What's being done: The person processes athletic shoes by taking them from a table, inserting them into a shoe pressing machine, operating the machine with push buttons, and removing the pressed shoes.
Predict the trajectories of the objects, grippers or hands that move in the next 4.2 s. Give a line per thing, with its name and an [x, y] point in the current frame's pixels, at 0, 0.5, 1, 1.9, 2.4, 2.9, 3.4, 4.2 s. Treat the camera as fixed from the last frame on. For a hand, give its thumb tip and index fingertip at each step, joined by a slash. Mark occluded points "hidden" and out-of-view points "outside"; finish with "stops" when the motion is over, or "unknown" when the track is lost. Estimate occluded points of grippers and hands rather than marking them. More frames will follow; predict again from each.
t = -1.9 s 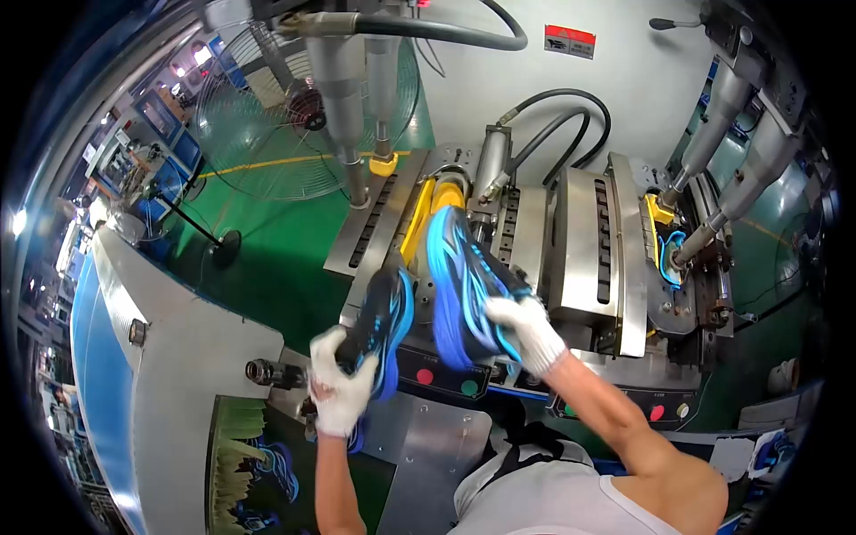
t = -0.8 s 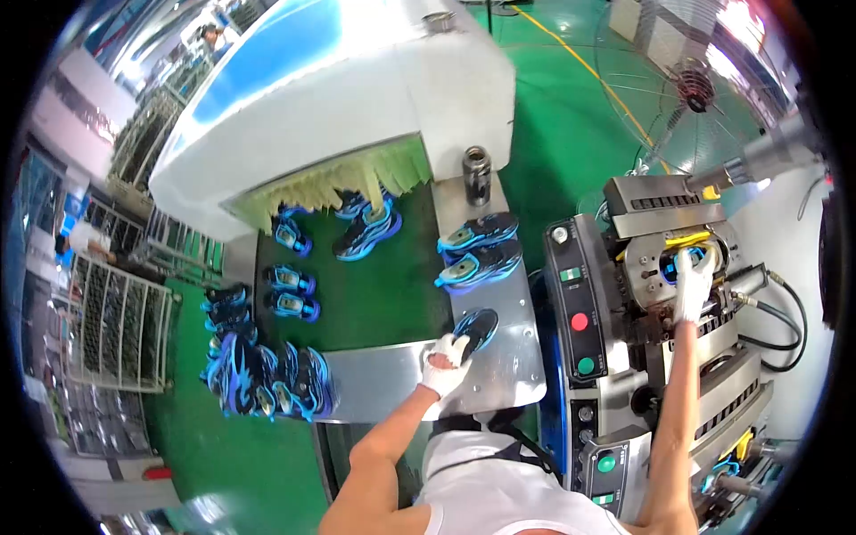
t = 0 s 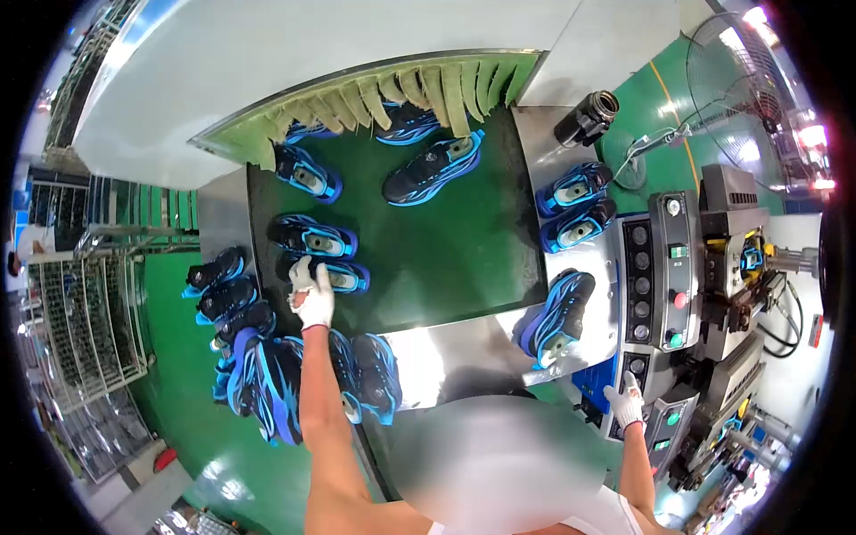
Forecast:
black and blue athletic shoe: [558, 317] [558, 317] [558, 317] [558, 317] [558, 317] [558, 317] [558, 317] [593, 327]
black and blue athletic shoe: [734, 429] [734, 429] [734, 429] [724, 426] [685, 428] [602, 340] [597, 324] [614, 373]
black and blue athletic shoe: [325, 276] [475, 326] [653, 451] [663, 491] [724, 415] [714, 399] [723, 423] [723, 423]
left hand: [322, 267]/[307, 258] [503, 353]/[502, 343] [710, 464]/[732, 456] [726, 418]/[725, 408] [676, 424]/[683, 408] [586, 365]/[586, 332] [582, 356]/[581, 322] [572, 360]/[561, 329]
right hand: [608, 391]/[628, 373] [550, 400]/[574, 359] [657, 484]/[657, 467] [658, 507]/[653, 504] [728, 415]/[724, 415] [718, 389]/[712, 393] [637, 377]/[666, 368] [601, 381]/[596, 381]

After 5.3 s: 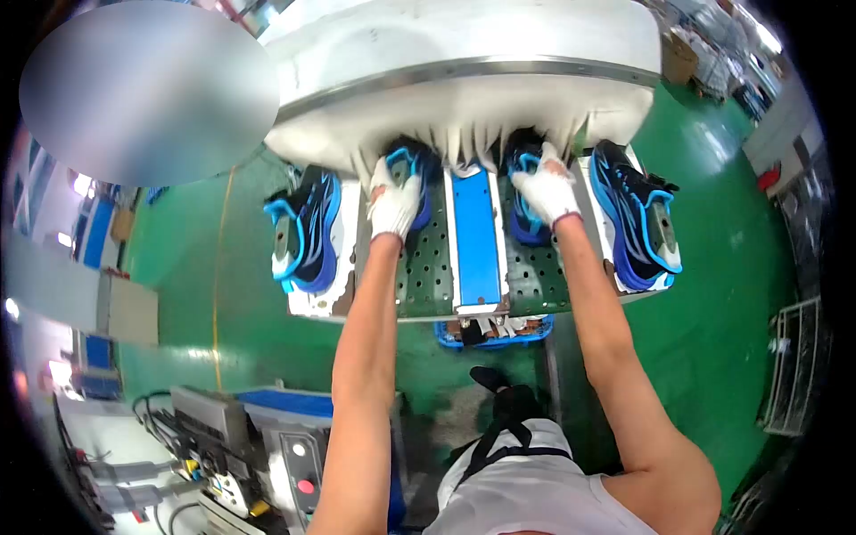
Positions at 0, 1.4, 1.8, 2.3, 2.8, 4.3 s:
left hand: [417, 177]/[380, 158] outside outside outside outside outside
right hand: [520, 173]/[547, 151] outside outside outside outside outside

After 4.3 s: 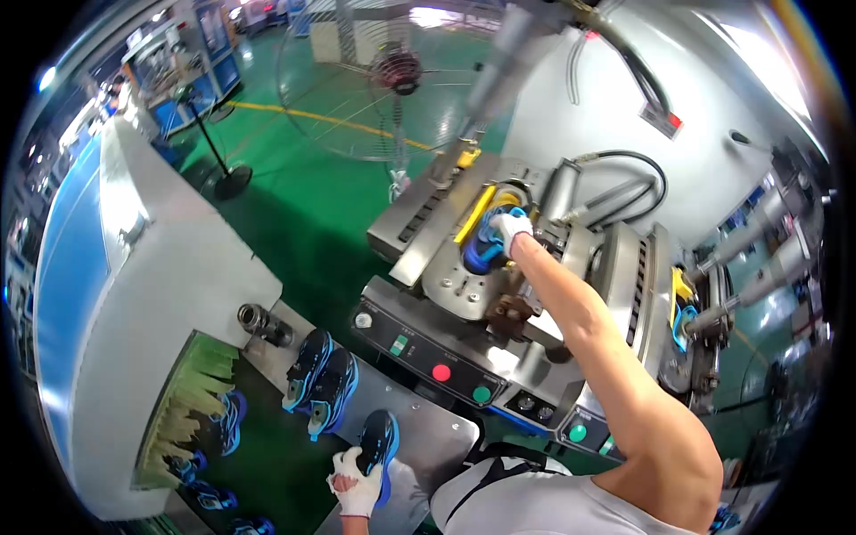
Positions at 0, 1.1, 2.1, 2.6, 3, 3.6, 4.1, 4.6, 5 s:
black and blue athletic shoe: [683, 325] [683, 325] [683, 325] [683, 325] [645, 327] [668, 374] [464, 479] [416, 462] [393, 478]
black and blue athletic shoe: [492, 234] [480, 220] stops
black and blue athletic shoe: [253, 527] [253, 527] [373, 466] [607, 475] [612, 486] [685, 418] [644, 327] [655, 343] [655, 343]
left hand: [380, 470]/[358, 452] [312, 510]/[290, 501] [410, 520]/[402, 518] [651, 422]/[658, 395] [645, 338]/[639, 319] [649, 386]/[638, 363] [431, 503]/[409, 479] [416, 486]/[386, 475] [388, 502]/[357, 488]
right hand: [488, 219]/[492, 215] [463, 412]/[475, 369] [402, 517]/[396, 497] [641, 505]/[638, 497] [639, 509]/[640, 499] [684, 439]/[681, 432] [639, 324]/[644, 320] [617, 398]/[647, 367] [487, 469]/[507, 432]

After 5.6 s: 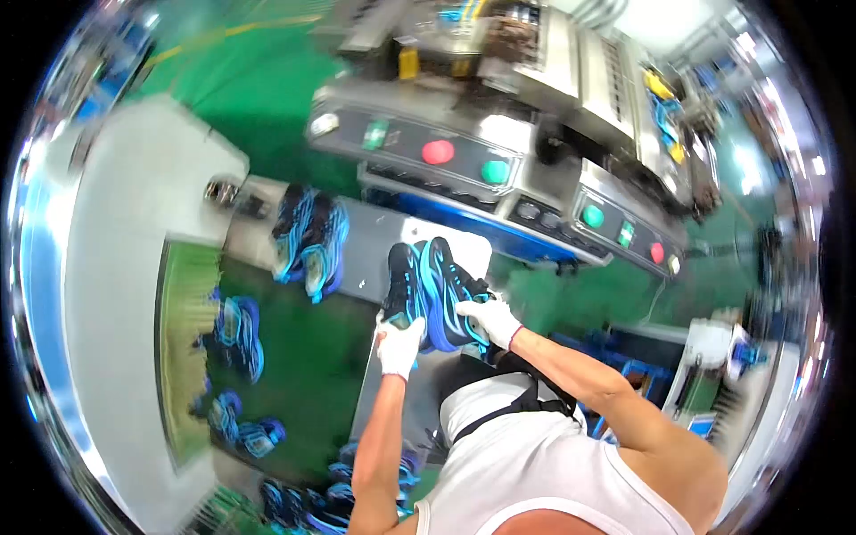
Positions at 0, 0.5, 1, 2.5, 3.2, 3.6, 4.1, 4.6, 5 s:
black and blue athletic shoe: [404, 292] [617, 331] [717, 398] hidden hidden hidden hidden hidden hidden
black and blue athletic shoe: [452, 294] [672, 398] [707, 467] hidden hidden hidden hidden hidden hidden
black and blue athletic shoe: [457, 13] [457, 13] [457, 13] [457, 13] [457, 13] [457, 13] [457, 13] [431, 22] [422, 3]
black and blue athletic shoe: [241, 337] hidden hidden [234, 356] [452, 335] [579, 204] [598, 160] [583, 170] [581, 136]
left hand: [422, 326]/[392, 322] [611, 366]/[590, 310] [715, 403]/[726, 385] [227, 359]/[221, 359] [451, 321]/[433, 275] [439, 72]/[438, 29] [421, 45]/[420, 24] [434, 36]/[414, 7] [412, 5]/outside
right hand: [459, 309]/[463, 312] [638, 404]/[627, 410] [688, 457]/[686, 473] [503, 333]/[510, 308] [435, 342]/[446, 316] [619, 227]/[591, 210] [634, 188]/[599, 162] [611, 213]/[589, 185] [605, 166]/[594, 149]

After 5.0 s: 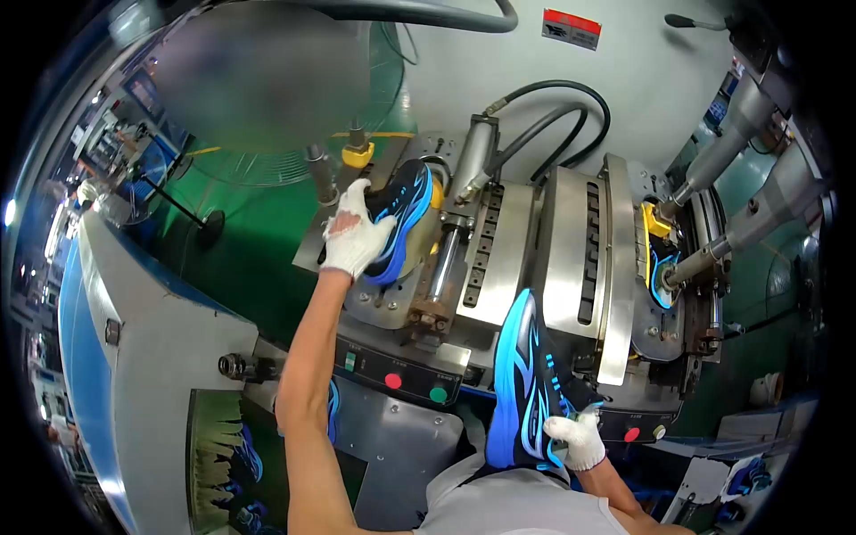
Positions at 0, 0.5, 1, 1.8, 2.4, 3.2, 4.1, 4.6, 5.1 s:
black and blue athletic shoe: [397, 221] [344, 447] [365, 475] [371, 490] stops
black and blue athletic shoe: [663, 272] [663, 272] [663, 272] [663, 272] [663, 272] [663, 272] [656, 338] [441, 486] [380, 477]
black and blue athletic shoe: [532, 385] [390, 234] [397, 226] [377, 228] stops
black and blue athletic shoe: outside outside outside outside [271, 534] [561, 512] [671, 442] [620, 282] [613, 341]
left hand: [388, 222]/[361, 187] [344, 467]/[314, 452] [380, 489]/[357, 488] [288, 529]/[273, 532] outside [541, 481]/[548, 462] [622, 342]/[613, 321] [403, 503]/[381, 479] [404, 485]/[374, 480]
right hand: [543, 423]/[544, 395] [391, 221]/[392, 214] [377, 218]/[383, 216] [414, 404]/[411, 375] [374, 498]/[374, 468] [566, 530]/[561, 517] [652, 470]/[656, 462] [616, 282]/[618, 279] [573, 382]/[601, 347]

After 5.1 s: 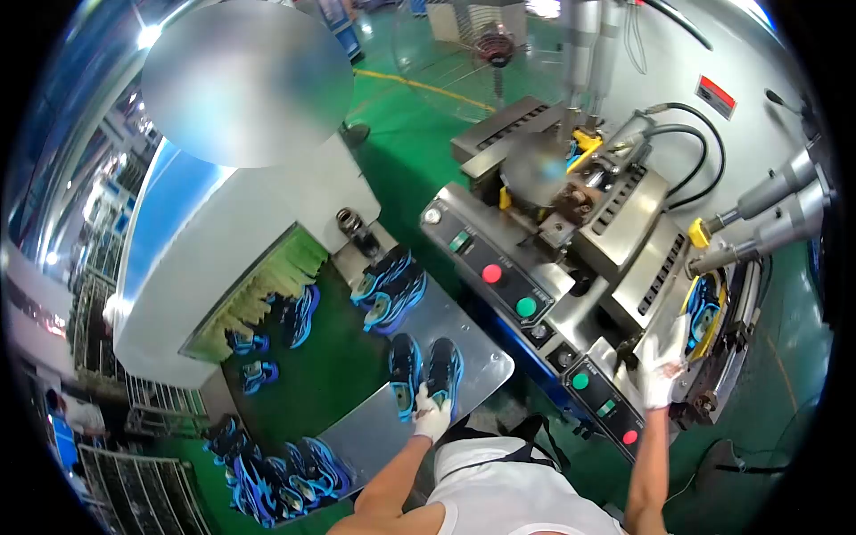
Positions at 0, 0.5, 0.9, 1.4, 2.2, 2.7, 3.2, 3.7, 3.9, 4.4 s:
black and blue athletic shoe: [404, 374] [407, 371] [405, 366] [503, 459] hidden hidden hidden hidden hidden hidden
black and blue athletic shoe: [443, 374] [432, 376] [432, 377] [510, 524] hidden hidden hidden hidden hidden hidden
black and blue athletic shoe: [280, 308] [280, 308] [280, 308] hidden hidden hidden [307, 328] [387, 412] [436, 483] [576, 470]
left hand: [449, 401]/[422, 386] [417, 399]/[396, 389] [417, 393]/[398, 376] [466, 474]/[478, 442] unknown
right hand: [654, 339]/[683, 318] [451, 405]/[476, 378] [439, 396]/[455, 398] [498, 511]/[493, 521] unknown

